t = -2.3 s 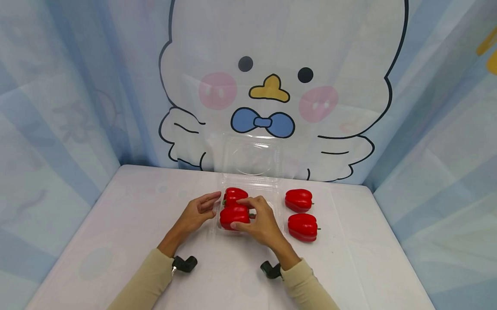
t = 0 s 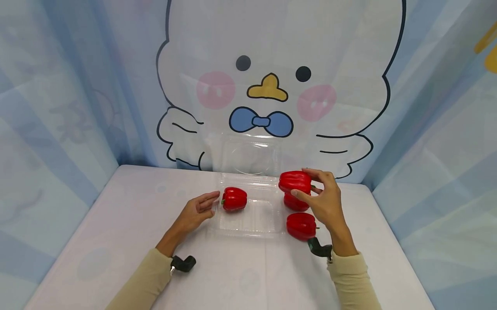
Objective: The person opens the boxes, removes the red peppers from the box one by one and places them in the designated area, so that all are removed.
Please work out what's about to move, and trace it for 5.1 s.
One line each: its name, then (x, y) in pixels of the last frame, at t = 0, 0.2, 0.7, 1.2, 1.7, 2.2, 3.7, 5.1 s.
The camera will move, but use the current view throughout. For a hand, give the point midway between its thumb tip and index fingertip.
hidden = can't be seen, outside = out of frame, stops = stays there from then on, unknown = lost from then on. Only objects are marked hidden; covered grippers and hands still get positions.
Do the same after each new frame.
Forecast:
red bell pepper: (295, 183) (301, 183) (316, 184) (325, 189) (330, 192) (329, 197) (334, 200) (334, 200)
right hand: (300, 179) (306, 179) (320, 180) (330, 184) (334, 188) (334, 192) (339, 190) (293, 179)

